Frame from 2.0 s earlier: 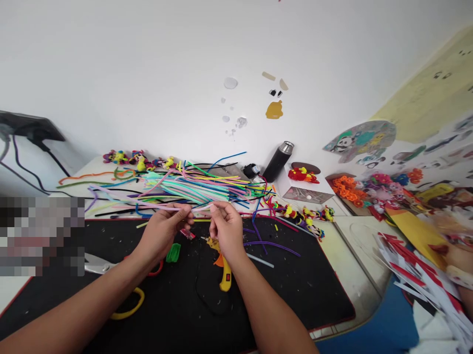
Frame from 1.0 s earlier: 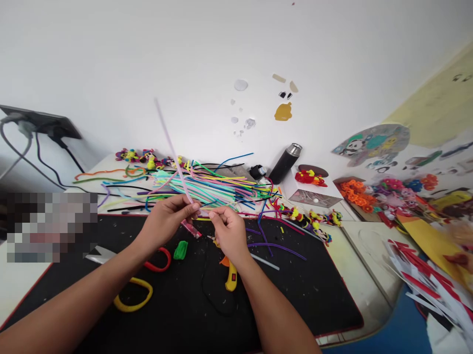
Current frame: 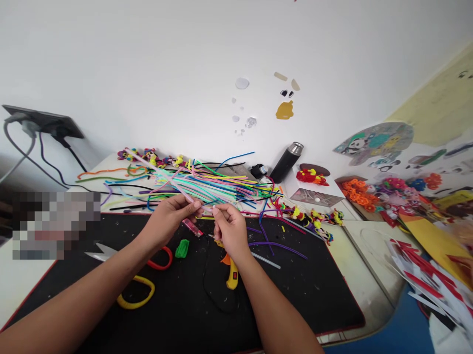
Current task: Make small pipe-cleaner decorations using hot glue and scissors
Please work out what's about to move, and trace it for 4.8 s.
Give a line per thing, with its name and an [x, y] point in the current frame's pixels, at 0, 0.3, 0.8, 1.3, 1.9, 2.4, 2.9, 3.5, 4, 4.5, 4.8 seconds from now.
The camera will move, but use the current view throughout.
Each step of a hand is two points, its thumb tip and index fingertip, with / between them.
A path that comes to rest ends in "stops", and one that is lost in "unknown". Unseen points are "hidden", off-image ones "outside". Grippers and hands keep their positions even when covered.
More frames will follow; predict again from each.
light pink pipe cleaner: [171, 183] [190, 205] [171, 197] [161, 186] [169, 181] [174, 164] [185, 168] [178, 196] [175, 200] [182, 198] [188, 177]
left hand: [203, 203]/[201, 206] [213, 214]/[210, 217] [209, 211]/[204, 216] [209, 212]/[206, 213] [208, 213]/[206, 213] [202, 215]/[203, 217] [203, 218]/[202, 222] [205, 209]/[202, 209] [207, 213]/[204, 213] stops
right hand: [214, 207]/[213, 212] [214, 208]/[214, 212] [211, 209]/[210, 214] [210, 211]/[210, 215] [208, 214]/[210, 219] [203, 224]/[207, 228] [204, 228]/[204, 229] [208, 213]/[208, 217] [211, 210]/[211, 214] [211, 213]/[213, 218] [206, 221]/[208, 225]

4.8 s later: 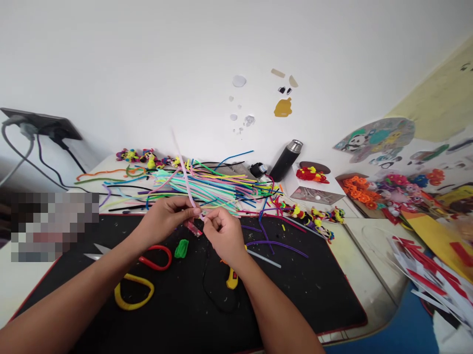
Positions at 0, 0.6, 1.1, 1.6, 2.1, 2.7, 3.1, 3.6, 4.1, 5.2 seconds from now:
light pink pipe cleaner: [186, 177] [180, 173] [174, 185] [189, 185] [191, 174] [177, 200] [182, 180] [178, 177] [171, 190] [181, 169]
right hand: [204, 221]/[207, 224] [206, 215]/[206, 218] [207, 213]/[209, 217] [203, 219]/[205, 224] [203, 219]/[203, 223] [209, 210]/[210, 215] [200, 220]/[201, 226] [205, 213]/[207, 217] [210, 209]/[210, 214] [203, 220]/[204, 226]

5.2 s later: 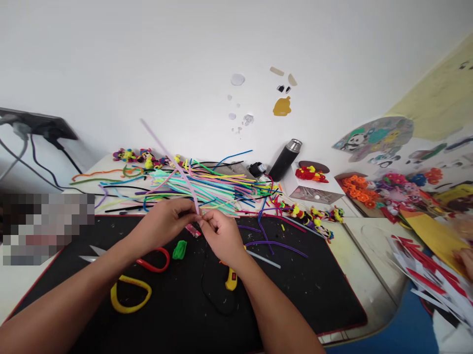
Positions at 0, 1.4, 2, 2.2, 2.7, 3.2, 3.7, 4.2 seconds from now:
light pink pipe cleaner: [180, 169] [176, 182] [175, 184] [171, 184] [179, 176] [167, 181] [175, 198] [177, 190]
right hand: [201, 221]/[203, 227] [203, 216]/[207, 222] [203, 218]/[205, 222] [203, 219]/[205, 223] [198, 228]/[200, 230] [200, 218]/[201, 219] [207, 211]/[208, 216] [206, 213]/[207, 218]

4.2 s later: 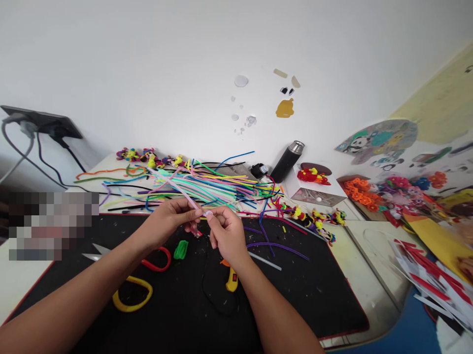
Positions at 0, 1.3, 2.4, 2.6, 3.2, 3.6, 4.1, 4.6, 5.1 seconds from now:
light pink pipe cleaner: [180, 190] [173, 181] [170, 176] [181, 177] [177, 189] [174, 198] [164, 200] [163, 184] [168, 175]
left hand: [204, 211]/[202, 216] [205, 213]/[201, 217] [201, 217]/[198, 221] [197, 220]/[196, 226] [205, 212]/[201, 216] [209, 216]/[205, 215] [209, 215]/[204, 219] [200, 217]/[198, 222] [203, 214]/[196, 219]
right hand: [207, 213]/[209, 219] [204, 215]/[206, 219] [202, 221]/[204, 226] [199, 228]/[202, 231] [204, 215]/[205, 218] [210, 210]/[210, 216] [210, 210]/[213, 218] [199, 223]/[204, 229] [201, 217]/[204, 222]

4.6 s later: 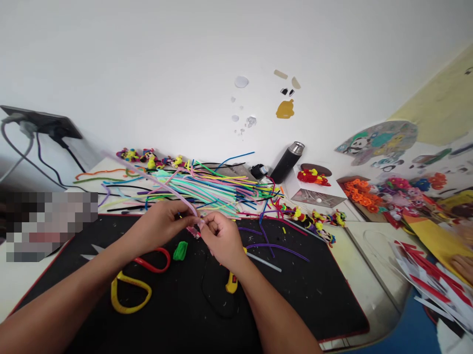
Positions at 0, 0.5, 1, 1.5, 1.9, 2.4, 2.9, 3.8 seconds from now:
light pink pipe cleaner: [163, 185] [168, 176] [166, 199] [164, 202] [195, 184] [182, 188] [167, 203] [175, 186]
left hand: [199, 218]/[197, 223] [203, 215]/[196, 220] [208, 216]/[203, 218] [206, 217]/[201, 220] [204, 218]/[198, 224] [206, 207]/[198, 215] [208, 213]/[203, 215] [203, 218]/[199, 222]
right hand: [199, 224]/[203, 230] [201, 218]/[204, 223] [208, 212]/[208, 218] [205, 214]/[208, 221] [199, 223]/[203, 229] [204, 216]/[205, 219] [209, 212]/[208, 216] [199, 225]/[202, 230]

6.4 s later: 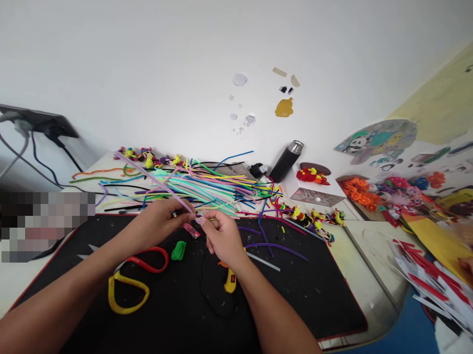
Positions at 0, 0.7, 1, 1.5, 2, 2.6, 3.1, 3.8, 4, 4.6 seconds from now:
light pink pipe cleaner: [161, 184] [183, 177] [212, 183] [195, 178] [201, 180] [177, 190] [160, 185] [166, 201] [169, 202] [177, 183]
left hand: [197, 215]/[194, 219] [199, 214]/[192, 221] [200, 216]/[197, 222] [202, 216]/[194, 221] [203, 218]/[198, 220] [203, 222]/[200, 221] [201, 208]/[196, 207] [208, 214]/[202, 217] [208, 215]/[200, 221] [202, 213]/[196, 221]
right hand: [199, 219]/[203, 224] [197, 222]/[200, 226] [194, 224]/[198, 229] [198, 220]/[201, 226] [198, 220]/[201, 225] [194, 223]/[199, 229] [202, 213]/[204, 217] [207, 210]/[208, 217] [206, 209]/[208, 217] [199, 217]/[204, 225]

